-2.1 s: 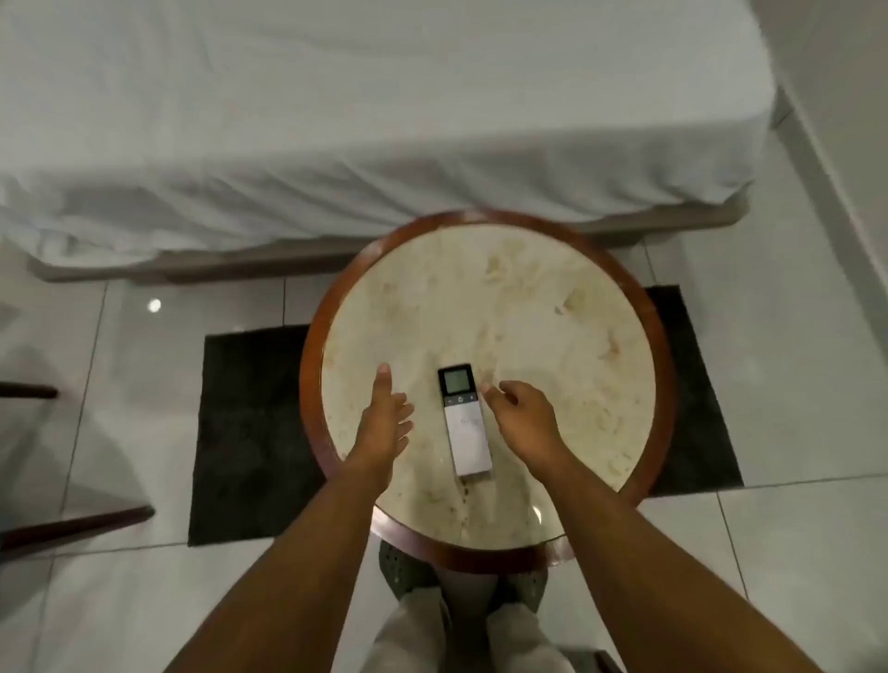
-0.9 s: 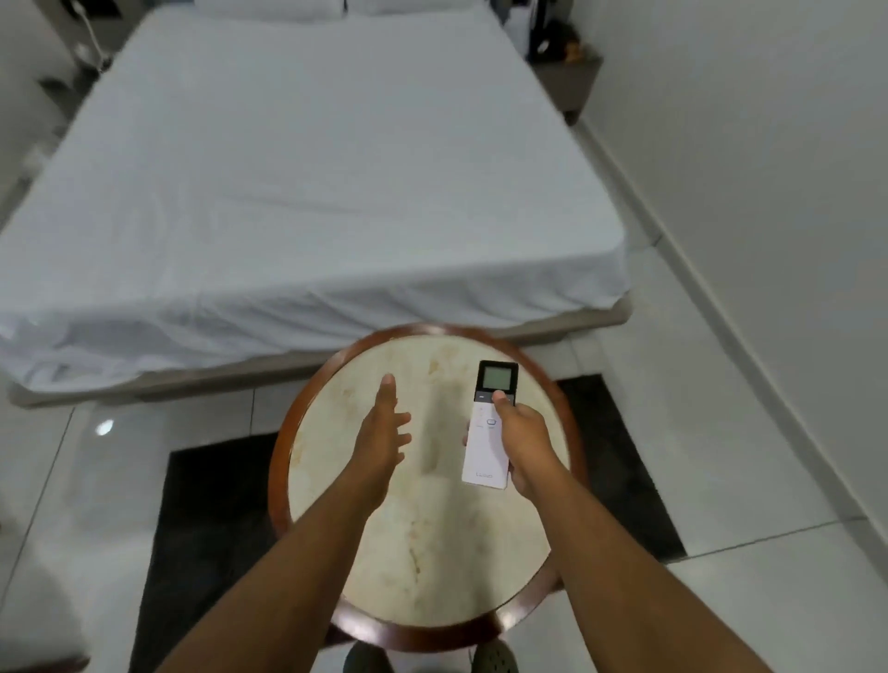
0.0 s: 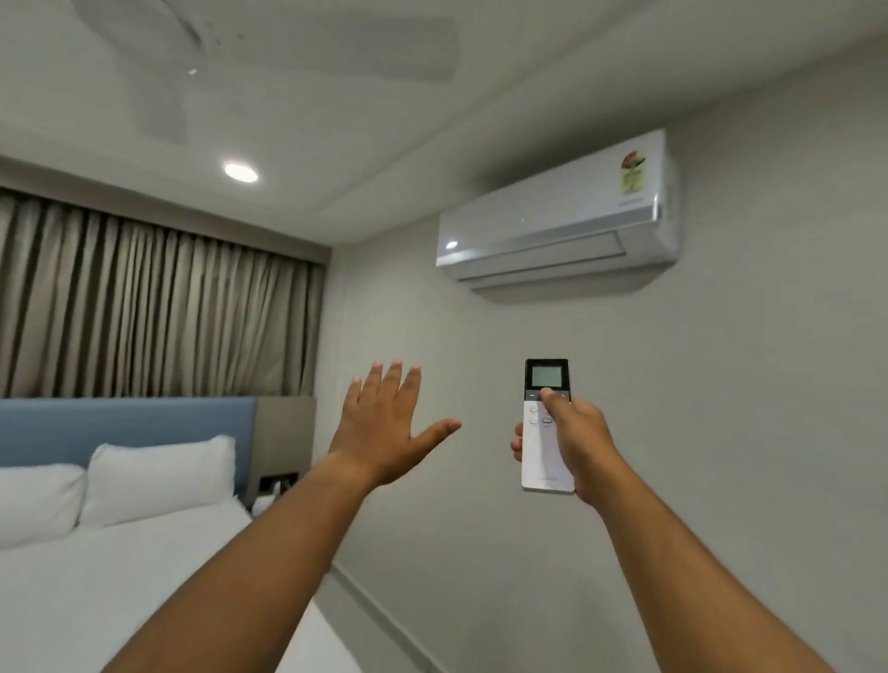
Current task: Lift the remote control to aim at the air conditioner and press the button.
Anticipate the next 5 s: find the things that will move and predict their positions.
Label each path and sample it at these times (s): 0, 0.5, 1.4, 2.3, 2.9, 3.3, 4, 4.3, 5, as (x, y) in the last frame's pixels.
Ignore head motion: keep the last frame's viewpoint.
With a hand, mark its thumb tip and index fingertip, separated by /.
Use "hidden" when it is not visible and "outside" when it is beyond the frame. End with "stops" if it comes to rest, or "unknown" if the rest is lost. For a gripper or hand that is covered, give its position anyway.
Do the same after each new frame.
white and black air conditioner remote: (548, 425) (581, 369) (577, 348) (568, 352) (561, 357) (557, 356) (559, 351) (561, 348) (564, 339)
left hand: (455, 414)/(415, 355) (494, 345)/(446, 282) (483, 338)/(437, 271) (477, 335)/(422, 264) (470, 339)/(414, 265) (469, 343)/(414, 267) (470, 345)/(418, 269) (468, 345)/(422, 266) (462, 345)/(414, 269)
right hand: (545, 390)/(535, 409) (575, 336)/(566, 359) (568, 330)/(561, 335) (564, 340)/(557, 341) (557, 343)/(550, 345) (554, 343)/(545, 349) (556, 338)/(547, 341) (558, 336)/(548, 338) (561, 331)/(550, 330)

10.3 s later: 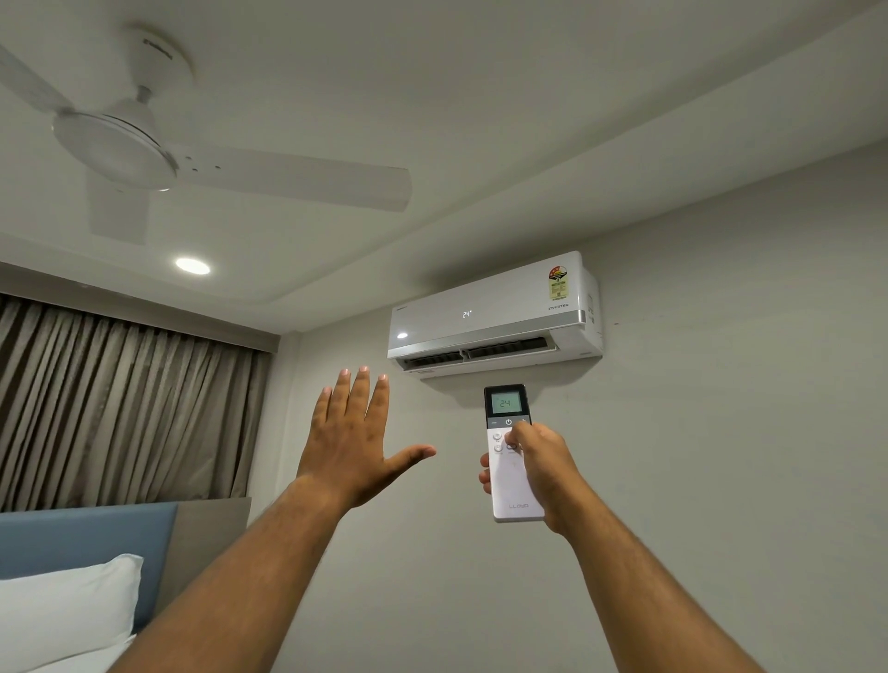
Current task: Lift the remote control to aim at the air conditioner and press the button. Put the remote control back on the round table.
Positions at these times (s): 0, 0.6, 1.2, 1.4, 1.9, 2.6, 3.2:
white and black air conditioner remote: (512, 452) (505, 457) (470, 479) (417, 498) (190, 666) outside hidden
left hand: (427, 446)/(378, 371) (423, 452)/(374, 376) (388, 438)/(338, 403) (334, 445)/(318, 447) (140, 655)/(156, 659) outside unknown
right hand: (509, 440)/(501, 442) (502, 445)/(495, 447) (475, 468)/(459, 468) (421, 487)/(408, 489) (197, 647)/(178, 659) outside unknown

